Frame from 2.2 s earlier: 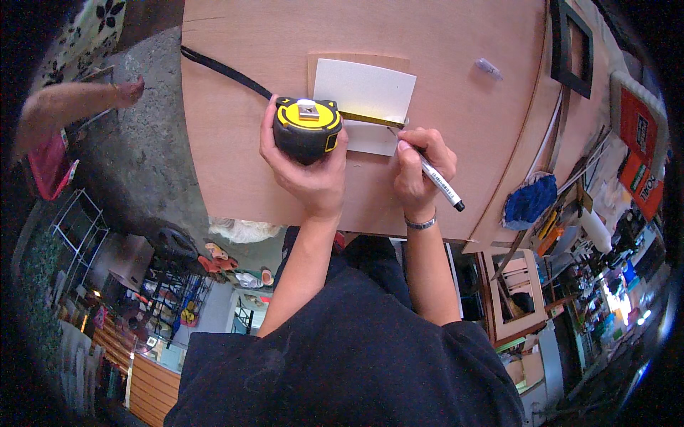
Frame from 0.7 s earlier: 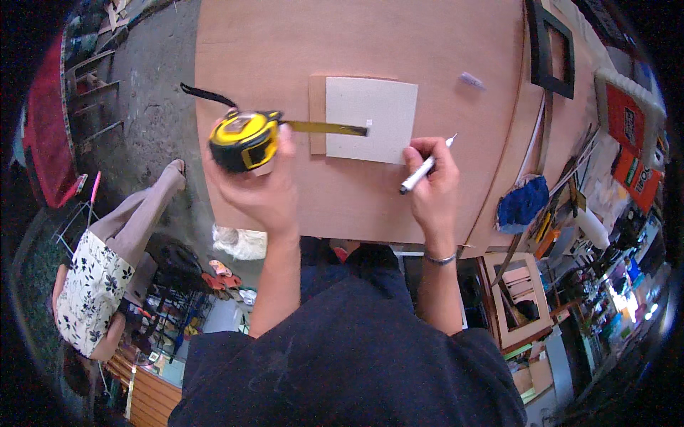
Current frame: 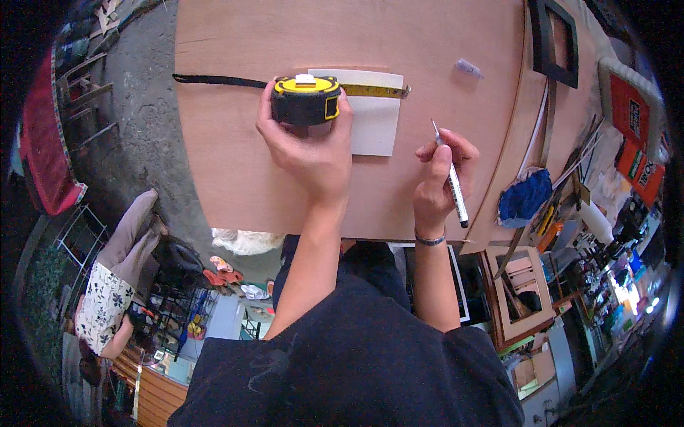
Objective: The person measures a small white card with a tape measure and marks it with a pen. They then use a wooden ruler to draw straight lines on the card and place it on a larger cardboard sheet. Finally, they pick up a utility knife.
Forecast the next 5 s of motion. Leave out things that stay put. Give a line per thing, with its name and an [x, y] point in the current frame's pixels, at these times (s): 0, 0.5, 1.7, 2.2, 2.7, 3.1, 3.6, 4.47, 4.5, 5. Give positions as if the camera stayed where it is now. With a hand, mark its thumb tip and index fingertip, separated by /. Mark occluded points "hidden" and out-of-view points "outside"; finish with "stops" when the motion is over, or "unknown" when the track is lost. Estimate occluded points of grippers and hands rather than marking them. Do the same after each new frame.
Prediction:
yellow and black tape measure: [306, 100] [299, 103] [303, 108] [303, 111] [304, 111] [305, 111] [306, 110] [311, 125] [313, 131] [303, 145]
white marker pen: [453, 181] [423, 173] [425, 122] [451, 155] [446, 141] [446, 140] [447, 140] [483, 171] [481, 175] [438, 184]
right hand: [440, 147]/[440, 131] [407, 140]/[412, 123] [396, 102]/[398, 91] [416, 123]/[417, 120] [407, 107]/[405, 110] [408, 108]/[405, 111] [407, 107]/[406, 111] [457, 145]/[452, 140] [456, 150]/[451, 144] [401, 152]/[404, 150]

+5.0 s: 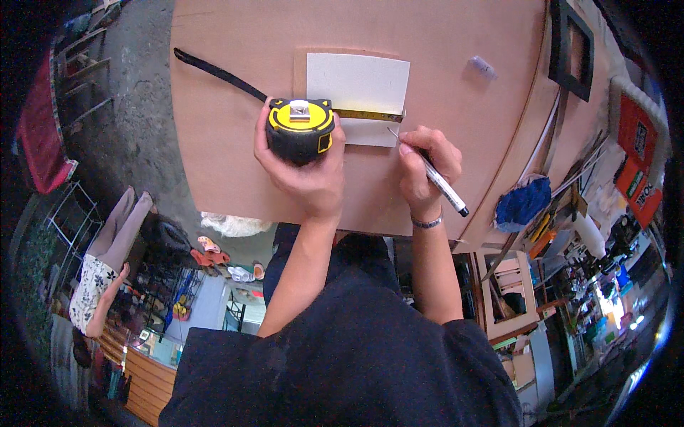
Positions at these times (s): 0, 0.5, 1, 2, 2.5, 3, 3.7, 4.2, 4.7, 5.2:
yellow and black tape measure: [300, 129] [299, 130] [314, 133] [320, 136] [326, 138] [274, 155] [356, 106] [334, 104] [321, 101] [319, 102]
white marker pen: [439, 181] [435, 174] [443, 177] [445, 178] [447, 113] [482, 168] [442, 173] [461, 184] [460, 166] [455, 153]
small white card: [356, 98] [356, 98] [356, 98] [356, 98] [356, 98] [408, 116] [370, 110] stops
left hand: [338, 120]/[265, 110] [336, 121]/[263, 113] [351, 128]/[276, 116] [359, 132]/[284, 119] [360, 135]/[291, 120] [332, 146]/[240, 132] [394, 108]/[329, 84] [373, 100]/[307, 81] [362, 98]/[287, 77] [360, 101]/[282, 79]
right hand: [403, 145]/[406, 143] [401, 139]/[401, 139] [408, 140]/[408, 142] [417, 141]/[413, 142] [420, 92]/[433, 69] [450, 140]/[451, 139] [428, 141]/[459, 120] [461, 159]/[463, 128] [436, 131]/[436, 124] [425, 119]/[421, 122]

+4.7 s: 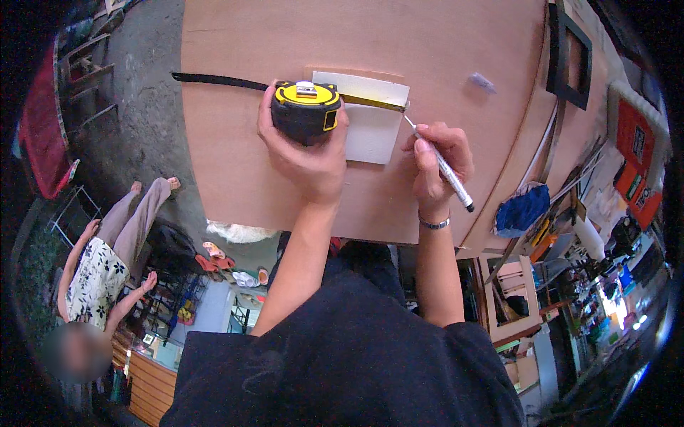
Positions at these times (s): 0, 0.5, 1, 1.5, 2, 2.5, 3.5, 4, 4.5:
yellow and black tape measure: [306, 111] [307, 112] [305, 113] [301, 113] [299, 127] [297, 117] [294, 135] [298, 134] [299, 132]
white marker pen: [447, 172] [442, 160] [437, 159] [437, 157] [424, 175] [459, 164] [426, 190] stops
left hand: [347, 107]/[271, 89] [345, 110]/[267, 91] [340, 109]/[264, 91] [338, 108]/[260, 91] [329, 124]/[253, 110] [337, 113]/[259, 96] [332, 133]/[257, 119] stops
right hand: [422, 137]/[422, 130] [410, 126]/[407, 128] [407, 125]/[403, 126] [404, 124]/[400, 126] [393, 140]/[391, 140] [430, 144]/[423, 136] [395, 158]/[394, 155] unknown

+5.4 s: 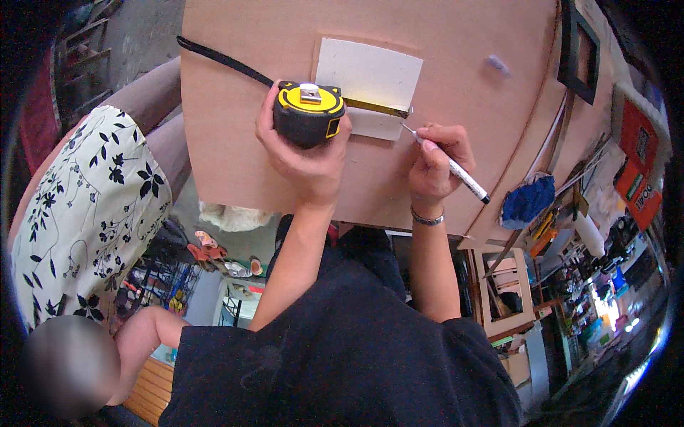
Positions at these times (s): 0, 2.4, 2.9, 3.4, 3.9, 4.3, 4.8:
yellow and black tape measure: [309, 113] [558, 146] stops
white marker pen: [455, 169] [501, 351] [457, 372] [501, 409] [510, 416] [521, 417] [511, 411]
clear pen cap: [498, 65] [521, 357] [467, 377] [513, 422] [519, 413] [526, 398] [507, 397]
right hand: [430, 144]/[422, 135] [515, 344]/[528, 348] [468, 366]/[479, 366] [514, 409]/[527, 412] [516, 416]/[528, 418] [530, 421]/[529, 409] [518, 417]/[516, 402]

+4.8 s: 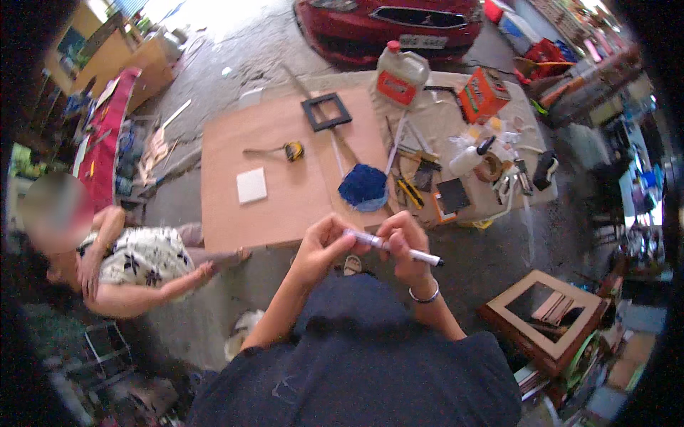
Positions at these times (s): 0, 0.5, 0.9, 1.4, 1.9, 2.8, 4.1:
white marker pen: [404, 251] [320, 261] [316, 257] [311, 254] [307, 250] hidden [415, 236]
clear pen cap: [357, 236] hidden hidden hidden [301, 241] hidden hidden
left hand: [352, 236]/[353, 233] [304, 245]/[309, 244] [305, 259]/[303, 256] [249, 315]/[282, 313] [281, 234]/[288, 214] [253, 225]/[249, 189] [316, 177]/[313, 156]
right hand: [395, 234]/[383, 235] [293, 249]/[304, 227] [296, 287]/[313, 280] [251, 310]/[261, 315] [305, 252]/[309, 245] [366, 187]/[369, 178] [412, 230]/[415, 230]

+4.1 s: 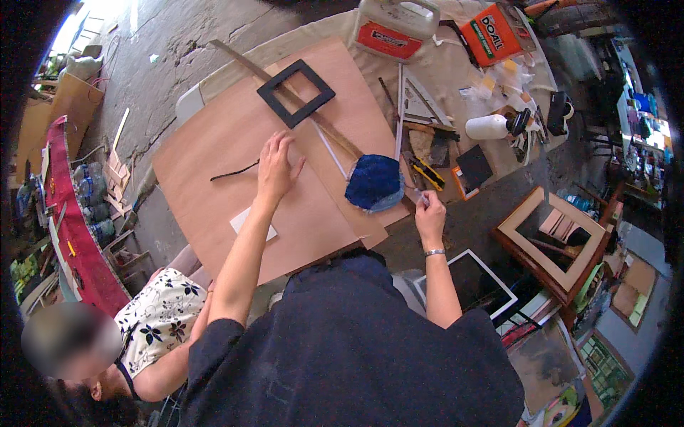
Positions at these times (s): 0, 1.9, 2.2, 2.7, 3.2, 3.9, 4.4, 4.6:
white marker pen: [424, 201] [414, 213] [419, 212] [430, 203] [381, 246] [343, 265] [331, 261] [325, 263]
long brown ruler: [331, 130] [316, 116] [317, 117] [318, 110] [299, 137] [263, 145] [269, 156] [269, 160]
thin-framed eyeglasses: hidden hidden [407, 194] [407, 194] [407, 194] [348, 203] [338, 194] [350, 193]
left hand: [301, 159]/[292, 137] [361, 188]/[340, 174] [375, 183]/[354, 168] [357, 185]/[355, 178] [248, 221]/[240, 217] [337, 232]/[338, 228] [314, 214]/[318, 209] [331, 211]/[332, 204]
right hand: [420, 195]/[424, 193] [411, 219]/[418, 208] [412, 215]/[421, 205] [420, 206]/[432, 205] [373, 247]/[382, 247] [335, 265]/[344, 267] [323, 261]/[330, 260] [317, 264]/[326, 265]

